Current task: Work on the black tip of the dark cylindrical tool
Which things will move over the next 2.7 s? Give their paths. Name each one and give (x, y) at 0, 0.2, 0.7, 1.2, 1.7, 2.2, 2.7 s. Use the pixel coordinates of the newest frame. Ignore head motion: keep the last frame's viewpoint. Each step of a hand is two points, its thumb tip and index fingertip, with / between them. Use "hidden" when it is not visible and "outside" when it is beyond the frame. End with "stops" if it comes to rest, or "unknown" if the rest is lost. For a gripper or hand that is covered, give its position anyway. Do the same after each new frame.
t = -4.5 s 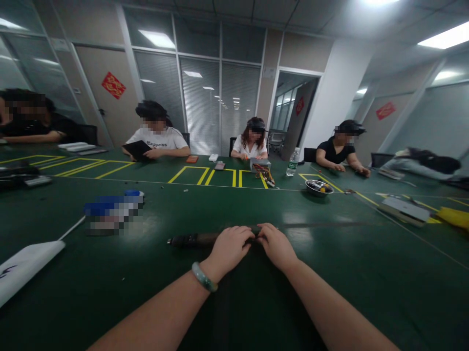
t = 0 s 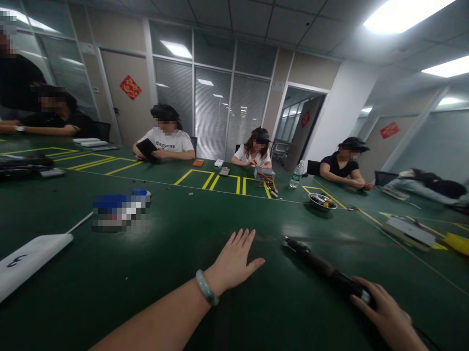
dark cylindrical corded tool: (328, 272) (261, 256) (223, 245) stops
left hand: (262, 262)/(257, 232) (270, 270)/(271, 236) (253, 257)/(258, 234) (253, 257)/(256, 240) (256, 259)/(260, 249) stops
right hand: (358, 295)/(352, 281) (285, 269)/(282, 255) (274, 270)/(272, 236) (292, 250)/(289, 250) (287, 263)/(291, 258) (283, 270)/(281, 263) (275, 263)/(275, 263)

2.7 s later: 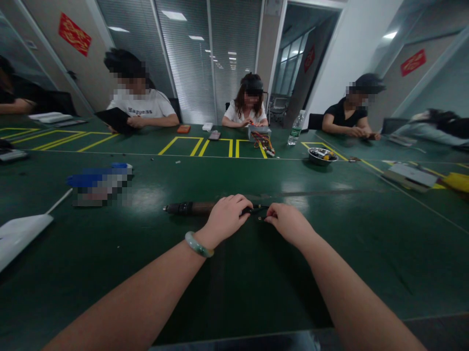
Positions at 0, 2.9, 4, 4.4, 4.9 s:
dark cylindrical corded tool: (210, 209) (372, 216) (372, 216) (372, 216) (392, 219)
left hand: (249, 214)/(251, 209) (249, 224)/(246, 203) (246, 224)/(249, 204) (251, 224)/(250, 203) (252, 223)/(249, 202)

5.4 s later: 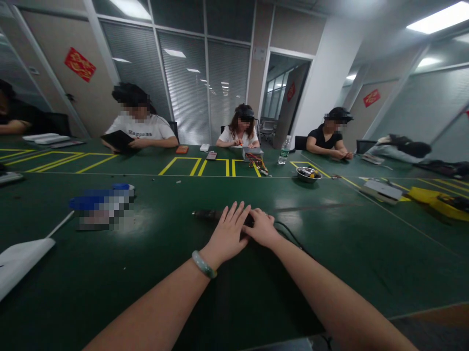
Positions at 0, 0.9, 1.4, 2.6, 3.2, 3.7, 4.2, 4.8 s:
dark cylindrical corded tool: (229, 218) (206, 222) stops
left hand: (247, 234)/(251, 208) (240, 225)/(238, 219) (243, 227)/(244, 222) stops
right hand: (244, 224)/(245, 211) (261, 219)/(262, 215) (265, 231)/(270, 229) (253, 226)/(252, 227) (251, 227)/(252, 228) (252, 226)/(252, 228) (251, 226)/(251, 227) (247, 224)/(246, 223)

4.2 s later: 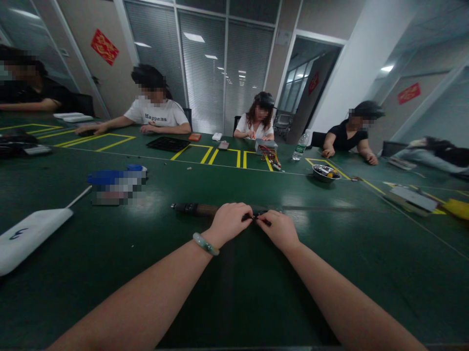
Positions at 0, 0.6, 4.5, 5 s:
left hand: (252, 220)/(251, 217) (249, 219)/(250, 216) (260, 234)/(261, 207) (258, 218)/(261, 196)

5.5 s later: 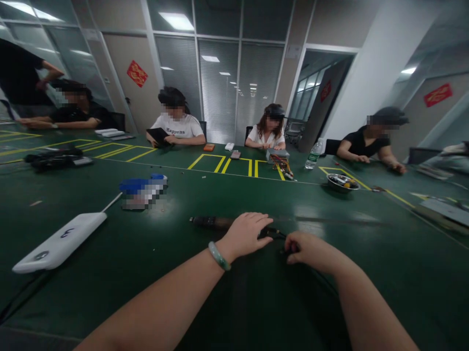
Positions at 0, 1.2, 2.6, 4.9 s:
dark cylindrical corded tool: (233, 225) (233, 225) (230, 224) (409, 239)
left hand: (273, 239)/(275, 220) (270, 236)/(270, 232) (267, 235)/(267, 228) (268, 239)/(270, 216)
right hand: (292, 260)/(288, 251) (279, 237)/(280, 238) (274, 231)/(276, 233) (229, 248)/(225, 224)

